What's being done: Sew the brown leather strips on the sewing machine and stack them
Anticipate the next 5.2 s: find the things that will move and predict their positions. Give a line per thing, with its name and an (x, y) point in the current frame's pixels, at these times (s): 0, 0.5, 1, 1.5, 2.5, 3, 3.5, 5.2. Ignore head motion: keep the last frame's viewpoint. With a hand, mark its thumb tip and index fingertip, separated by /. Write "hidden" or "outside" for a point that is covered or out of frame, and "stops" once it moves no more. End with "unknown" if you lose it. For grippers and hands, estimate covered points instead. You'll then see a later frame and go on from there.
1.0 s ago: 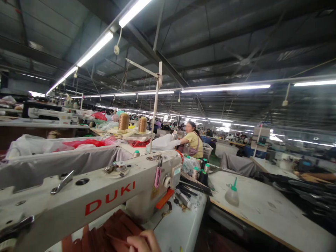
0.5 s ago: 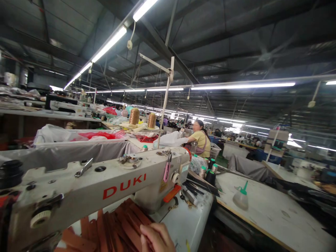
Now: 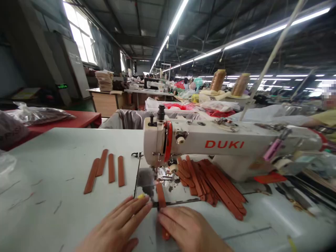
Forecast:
brown leather strip: (163, 210) (156, 200) (156, 196) (157, 195) (151, 186) (152, 191) (153, 195) (156, 183)
left hand: (135, 233)/(152, 208) (142, 206)/(161, 190) (144, 196)/(160, 184) (148, 200)/(162, 184) (151, 193)/(164, 180) unknown
right hand: (165, 228)/(154, 222) (153, 217)/(148, 218) (155, 205)/(150, 207) (155, 201)/(153, 203) (163, 191)/(164, 201) unknown

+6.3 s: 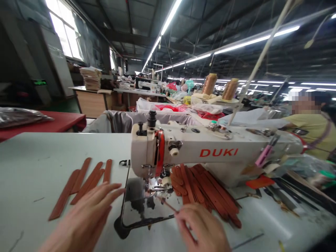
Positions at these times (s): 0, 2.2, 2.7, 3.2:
brown leather strip: (173, 209) (142, 193) (141, 200) (138, 209)
right hand: (186, 214)/(180, 217) (141, 215)/(150, 219) (177, 181)/(178, 177) (136, 245)/(134, 247)

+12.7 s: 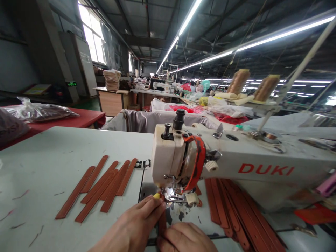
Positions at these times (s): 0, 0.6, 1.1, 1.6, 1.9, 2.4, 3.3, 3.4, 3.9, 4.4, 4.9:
brown leather strip: (162, 218) (162, 205) (164, 196) (133, 197) (160, 219) (165, 217) (162, 198) (162, 198) (118, 178) (112, 182) (104, 186)
left hand: (156, 224)/(171, 208) (160, 223)/(169, 217) (151, 207)/(166, 202) (151, 188)/(151, 182) (154, 211)/(157, 195) (151, 226)/(174, 208) (156, 222)/(173, 209) (152, 225)/(170, 207) (142, 185)/(151, 187) (113, 187)/(132, 173) (151, 233)/(171, 210)

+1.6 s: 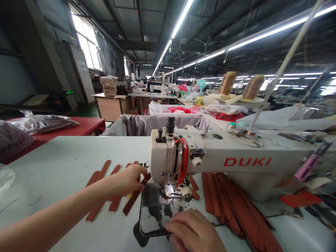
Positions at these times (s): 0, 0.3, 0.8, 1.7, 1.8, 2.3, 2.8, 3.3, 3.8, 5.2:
brown leather strip: (136, 194) (160, 209) (164, 207) (161, 193) (161, 192) (122, 177) (117, 181) (111, 185) stops
brown leather strip: hidden hidden hidden hidden hidden hidden hidden (166, 225) (165, 222) (162, 192)
left hand: (152, 186)/(152, 180) (156, 206)/(158, 192) (154, 218)/(172, 201) (158, 214)/(172, 202) (155, 218)/(170, 201) (144, 183)/(153, 185) (118, 187)/(134, 173) (154, 224)/(171, 203) (154, 220)/(173, 203) (156, 181)/(156, 183)
right hand: (176, 231)/(165, 228) (158, 237)/(156, 242) (169, 223)/(163, 231) (171, 221)/(165, 216) (174, 219)/(165, 215) (201, 181)/(194, 179) (201, 172)/(198, 172) (167, 219)/(161, 219) (169, 216)/(162, 215) (185, 216)/(172, 222)

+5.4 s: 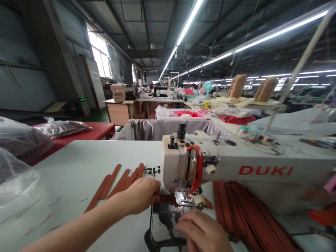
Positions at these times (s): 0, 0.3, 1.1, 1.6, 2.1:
brown leather strip: (164, 198) (171, 216) (173, 211) (172, 203) (172, 201)
left hand: (155, 205)/(156, 205) (165, 222)/(167, 202) (168, 224)/(178, 209) (168, 223)/(180, 209) (163, 226)/(181, 210)
right hand: (189, 229)/(174, 233) (170, 246)/(166, 248) (177, 227)/(171, 227) (178, 225)/(171, 223) (185, 225)/(175, 228)

